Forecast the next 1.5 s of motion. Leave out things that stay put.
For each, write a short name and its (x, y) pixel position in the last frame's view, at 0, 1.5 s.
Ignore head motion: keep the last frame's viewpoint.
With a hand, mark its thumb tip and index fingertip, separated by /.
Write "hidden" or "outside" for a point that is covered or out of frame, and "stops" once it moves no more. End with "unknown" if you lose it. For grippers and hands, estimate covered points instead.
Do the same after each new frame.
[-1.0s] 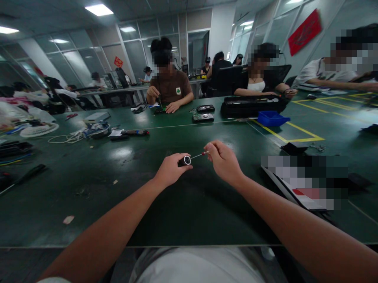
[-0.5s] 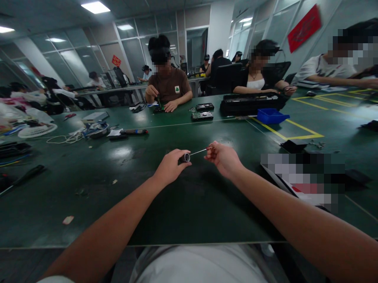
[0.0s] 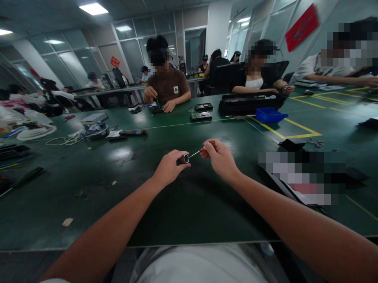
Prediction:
small round insert: (186, 158) (201, 171)
left hand: (189, 165)/(190, 155) (194, 165)/(191, 162)
right hand: (205, 142)/(203, 146) (214, 137)/(211, 141)

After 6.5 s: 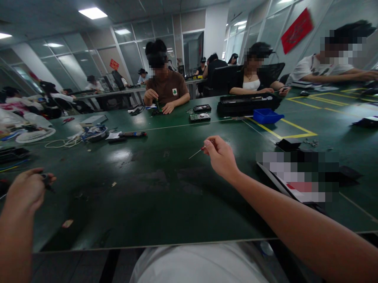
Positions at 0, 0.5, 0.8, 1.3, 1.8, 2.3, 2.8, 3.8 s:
black cylindrical part with silver rim: (46, 181) (159, 148) (182, 156) (181, 158) (181, 158) (181, 158) (182, 159) (179, 160)
small round insert: hidden hidden (183, 156) (183, 157) (184, 157) (184, 156) (185, 157) (192, 175)
left hand: (58, 174)/(54, 166) (159, 148)/(161, 138) (183, 162)/(184, 147) (185, 163)/(187, 152) (185, 163)/(187, 152) (185, 162)/(187, 151) (185, 163)/(187, 153) (190, 162)/(187, 161)

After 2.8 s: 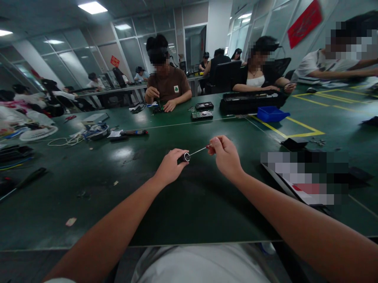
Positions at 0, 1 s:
small round insert: (187, 156) (195, 174)
left hand: (187, 162)/(190, 152) (192, 162)/(189, 161)

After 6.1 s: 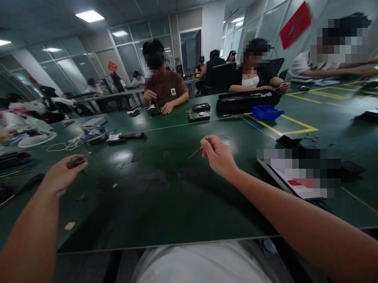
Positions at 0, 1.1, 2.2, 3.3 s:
black cylindrical part with silver rim: (76, 162) (181, 160) (180, 160) (176, 155)
small round insert: hidden (183, 159) (183, 158) (193, 162)
left hand: (89, 162)/(87, 158) (186, 165)/(187, 156) (185, 163)/(186, 155) (181, 158)/(181, 149)
right hand: (202, 141)/(200, 145) (200, 144)/(200, 146) (209, 137)/(206, 143) (205, 141)/(203, 144)

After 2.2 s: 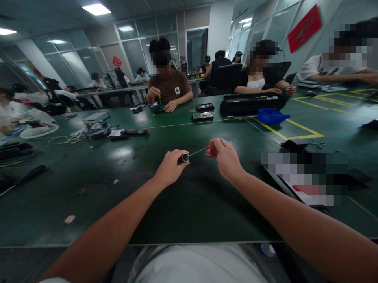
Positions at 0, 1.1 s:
small round insert: (185, 157) (196, 162)
left hand: (188, 162)/(189, 154) (184, 157)/(184, 148)

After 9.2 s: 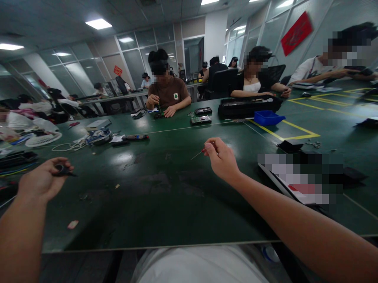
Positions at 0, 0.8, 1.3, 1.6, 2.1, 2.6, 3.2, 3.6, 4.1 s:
right hand: (207, 144)/(205, 147) (205, 146)/(204, 148) (202, 150)/(200, 150) (199, 151)/(200, 153) (203, 150)/(200, 151) (210, 141)/(208, 147) (204, 146)/(202, 149) stops

